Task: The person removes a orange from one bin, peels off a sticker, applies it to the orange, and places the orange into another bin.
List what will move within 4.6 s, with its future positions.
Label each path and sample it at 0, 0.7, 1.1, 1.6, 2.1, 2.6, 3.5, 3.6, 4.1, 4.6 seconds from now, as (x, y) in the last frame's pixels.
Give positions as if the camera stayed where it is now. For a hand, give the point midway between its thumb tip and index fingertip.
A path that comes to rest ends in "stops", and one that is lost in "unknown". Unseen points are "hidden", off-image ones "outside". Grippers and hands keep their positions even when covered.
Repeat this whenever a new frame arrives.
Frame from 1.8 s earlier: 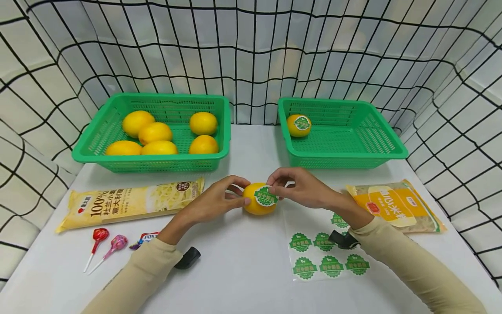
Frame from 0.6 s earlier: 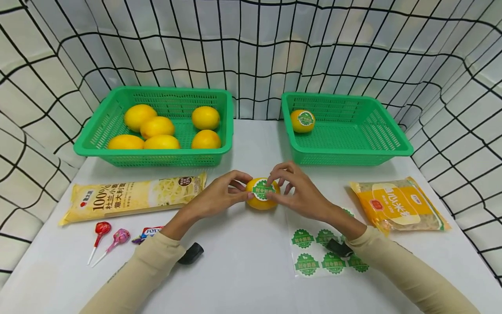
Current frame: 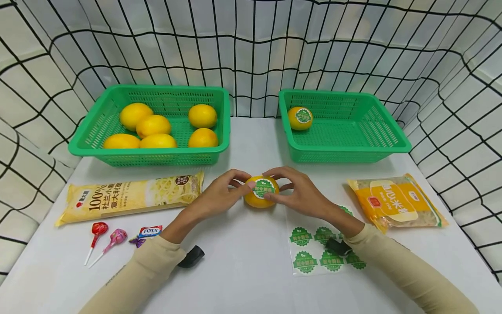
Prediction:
yellow orange: (260, 192) (260, 193) (260, 193) (260, 193) (260, 193) (261, 194) (260, 193) (260, 193) (276, 194) (307, 182)
round green sticker: (264, 188) (261, 191) (261, 191) (260, 191) (260, 190) (264, 193) (260, 191) (260, 192) (277, 193) (314, 179)
left hand: (242, 181) (242, 182) (242, 182) (245, 185) (244, 187) (243, 185) (241, 185) (240, 184) (250, 167) (274, 141)
right hand: (255, 187) (255, 185) (255, 185) (256, 185) (255, 185) (254, 189) (254, 189) (254, 189) (264, 190) (296, 176)

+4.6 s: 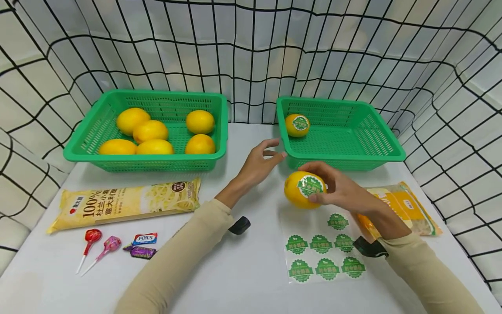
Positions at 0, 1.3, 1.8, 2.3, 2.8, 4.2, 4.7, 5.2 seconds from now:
yellow orange: (304, 189) (324, 126) (328, 131) (324, 128) stops
round green sticker: (311, 187) (318, 122) (326, 127) (324, 124) stops
left hand: (272, 147) (278, 144) (277, 144) (275, 142) (275, 143) (129, 145) (133, 155) (136, 156)
right hand: (293, 183) (309, 120) (313, 127) (311, 125) (314, 123) (287, 107) (241, 104) (188, 111)

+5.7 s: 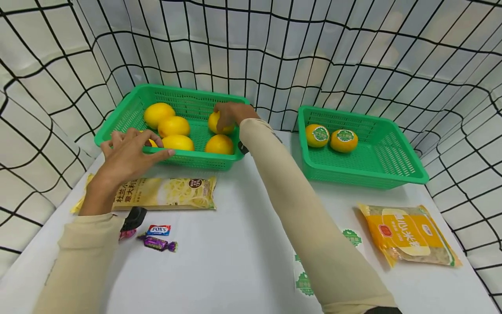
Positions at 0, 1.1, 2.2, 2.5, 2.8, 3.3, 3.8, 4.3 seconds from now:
yellow orange: (221, 123) (217, 127) (220, 119) (245, 138) (269, 172) (271, 203) stops
left hand: (158, 149) (158, 150) (160, 149) (159, 148) (161, 148) (161, 148) (198, 156) (253, 193)
right hand: (208, 121) (201, 121) (205, 116) (232, 138) (255, 172) (258, 200) (259, 201) (265, 200)

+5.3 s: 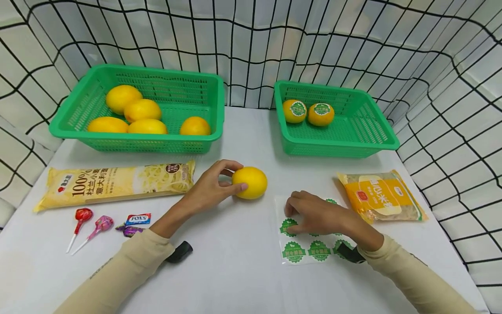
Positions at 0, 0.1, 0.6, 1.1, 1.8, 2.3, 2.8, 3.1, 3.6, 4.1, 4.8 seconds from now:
round green sticker: (290, 228) (290, 228) (290, 228) (290, 223) (254, 178) (253, 176) (254, 178) (254, 176) (253, 179) stops
right hand: (279, 224) (279, 225) (280, 220) (279, 211) (247, 169) (246, 169) (241, 178) (241, 178) (247, 175) (246, 171) (245, 177)

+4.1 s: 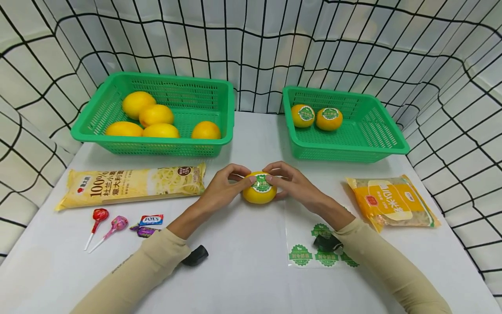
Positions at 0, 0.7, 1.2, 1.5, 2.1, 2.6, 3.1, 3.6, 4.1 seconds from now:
yellow orange: (259, 188) (258, 189) (258, 188) (258, 188) (259, 190) (262, 190) (270, 190) (314, 119) (323, 110)
round green sticker: (262, 183) (260, 183) (259, 183) (260, 183) (262, 187) (266, 189) (276, 187) (320, 113) (331, 106)
left hand: (243, 175) (243, 178) (243, 180) (243, 181) (248, 184) (256, 185) (266, 182) (308, 113) (320, 105)
right hand: (255, 174) (254, 180) (255, 179) (259, 178) (346, 149) (351, 149) stops

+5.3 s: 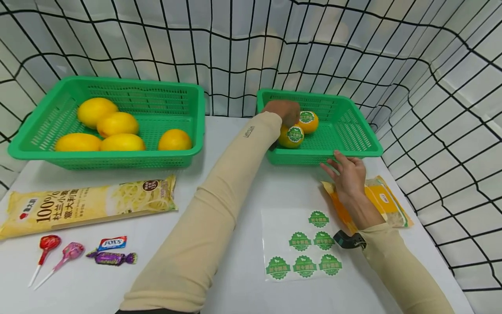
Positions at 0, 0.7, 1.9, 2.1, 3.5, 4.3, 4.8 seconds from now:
yellow orange: (175, 141) (175, 141) (175, 141) (175, 141) (175, 140) (173, 133) (202, 146)
left hand: (283, 123) (261, 112) (113, 153) (101, 153) stops
right hand: (328, 152) (328, 153) (246, 134) (212, 120) (151, 147) (145, 137) (180, 148)

